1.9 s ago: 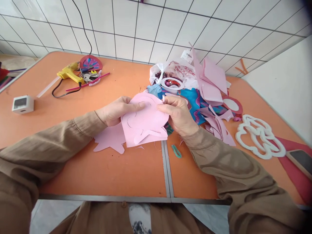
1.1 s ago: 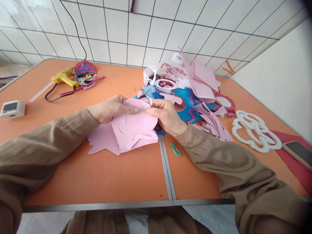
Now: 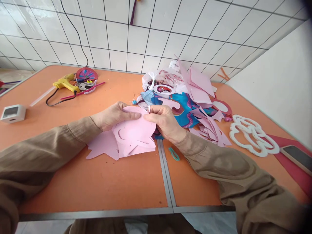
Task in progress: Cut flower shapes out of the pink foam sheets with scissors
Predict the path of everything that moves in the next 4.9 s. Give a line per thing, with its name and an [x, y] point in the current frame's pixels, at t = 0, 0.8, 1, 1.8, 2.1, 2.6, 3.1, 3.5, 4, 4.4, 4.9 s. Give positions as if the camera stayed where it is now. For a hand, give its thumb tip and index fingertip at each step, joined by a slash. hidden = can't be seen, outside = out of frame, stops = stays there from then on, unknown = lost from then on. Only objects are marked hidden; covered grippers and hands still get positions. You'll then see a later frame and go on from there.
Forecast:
pink foam sheet with flower template on top: [134, 132] [134, 131] [133, 131] [139, 119] stops
left hand: [145, 116]/[139, 119] [144, 116]/[138, 120] [144, 117]/[138, 120] [128, 96]/[135, 109] [137, 102]/[136, 111] [139, 108]/[136, 111] [140, 107]/[137, 111] [139, 107]/[136, 110] [139, 107]/[136, 111] [138, 105]/[136, 112] [137, 105]/[133, 111]
right hand: [143, 116]/[152, 120] [146, 110]/[157, 118] [144, 115]/[155, 122] [151, 108]/[161, 113] [151, 108]/[159, 112] [149, 109]/[157, 113] [149, 109]/[158, 113] [149, 106]/[159, 113] [148, 108]/[156, 114] [149, 108]/[156, 114] [148, 109]/[159, 114]

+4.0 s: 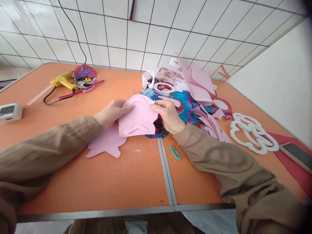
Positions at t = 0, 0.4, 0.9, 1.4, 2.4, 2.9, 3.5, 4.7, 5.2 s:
pink foam sheet with flower template on top: [138, 116] [138, 116] [137, 116] [136, 115] [138, 111] [133, 126] [130, 128] stops
left hand: [139, 105]/[136, 110] [139, 103]/[136, 110] [138, 103]/[133, 110] [137, 102]/[131, 108] [135, 99]/[131, 108] [139, 108]/[138, 113] [137, 107]/[136, 112] stops
right hand: [148, 106]/[156, 112] [149, 106]/[156, 112] [149, 107]/[159, 113] [149, 105]/[153, 112] [152, 104]/[161, 111] [144, 114]/[152, 120] unknown

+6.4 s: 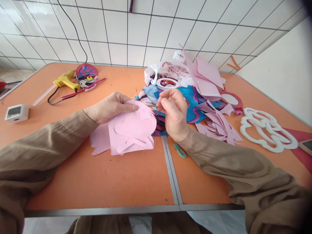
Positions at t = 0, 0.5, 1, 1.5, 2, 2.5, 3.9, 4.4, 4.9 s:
pink foam sheet with flower template on top: [133, 128] [132, 125] [131, 132] [131, 133] [131, 130] [142, 118] [137, 124] [135, 142] [133, 141]
left hand: [140, 109]/[141, 112] [138, 106]/[137, 111] [142, 114]/[138, 118] [142, 115]/[141, 118] [140, 112]/[139, 116] [135, 92]/[130, 106] unknown
right hand: [160, 99]/[161, 98] [149, 107]/[150, 101] [143, 112]/[140, 111] [142, 115]/[139, 109] [144, 112]/[141, 106] [151, 106]/[151, 105] [148, 112]/[148, 113] [146, 119]/[145, 127] [152, 119]/[143, 126]

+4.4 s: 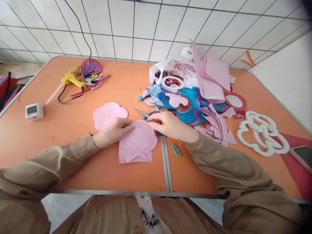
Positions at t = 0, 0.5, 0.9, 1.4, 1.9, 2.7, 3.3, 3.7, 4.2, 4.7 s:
left hand: [137, 126]/[127, 133] [127, 134]/[128, 135] [122, 159]/[132, 135] [121, 159]/[132, 139] [116, 155]/[127, 143] [116, 151]/[124, 149] [136, 159]/[141, 160] [136, 159]/[141, 157] [139, 158]/[145, 155] [137, 158]/[146, 155]
right hand: [148, 122]/[148, 128] [154, 122]/[146, 127] [154, 124]/[150, 128] [150, 129]/[152, 132] [163, 151]/[165, 156] [161, 145]/[159, 150] [151, 125]/[150, 128] [152, 133]/[153, 136] [147, 135]/[150, 135] [146, 133]/[149, 135]

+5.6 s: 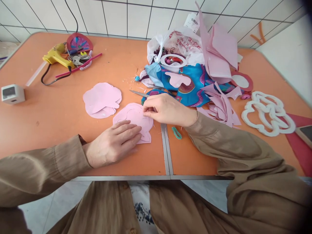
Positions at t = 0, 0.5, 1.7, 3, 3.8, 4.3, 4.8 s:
right hand: [146, 111]/[146, 116] [147, 107]/[142, 113] [156, 129]/[150, 129] [161, 119]/[147, 108] [161, 119]/[146, 110] [163, 117]/[150, 106] [161, 118]/[147, 114]

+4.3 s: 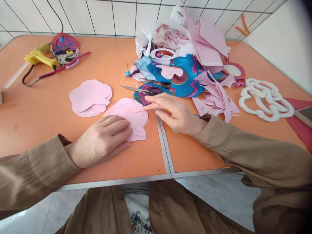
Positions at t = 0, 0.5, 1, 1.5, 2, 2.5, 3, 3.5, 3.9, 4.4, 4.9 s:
left hand: [129, 141]/[130, 136] [129, 140]/[131, 135] [129, 141]/[132, 135] [129, 140]/[134, 130] [129, 139]/[137, 129] [129, 140]/[138, 129] [129, 140]/[140, 131] [129, 139]/[139, 130] [130, 139]/[139, 130] [131, 141]/[139, 129] [132, 152]/[135, 123]
right hand: [157, 109]/[141, 98] [155, 111]/[139, 107] [153, 116]/[143, 121] [153, 115]/[143, 121] [153, 115]/[143, 121] [158, 107]/[144, 107] [156, 113]/[147, 114] [161, 113]/[151, 117] [159, 113]/[144, 114] [155, 120]/[142, 124] [154, 120]/[143, 125]

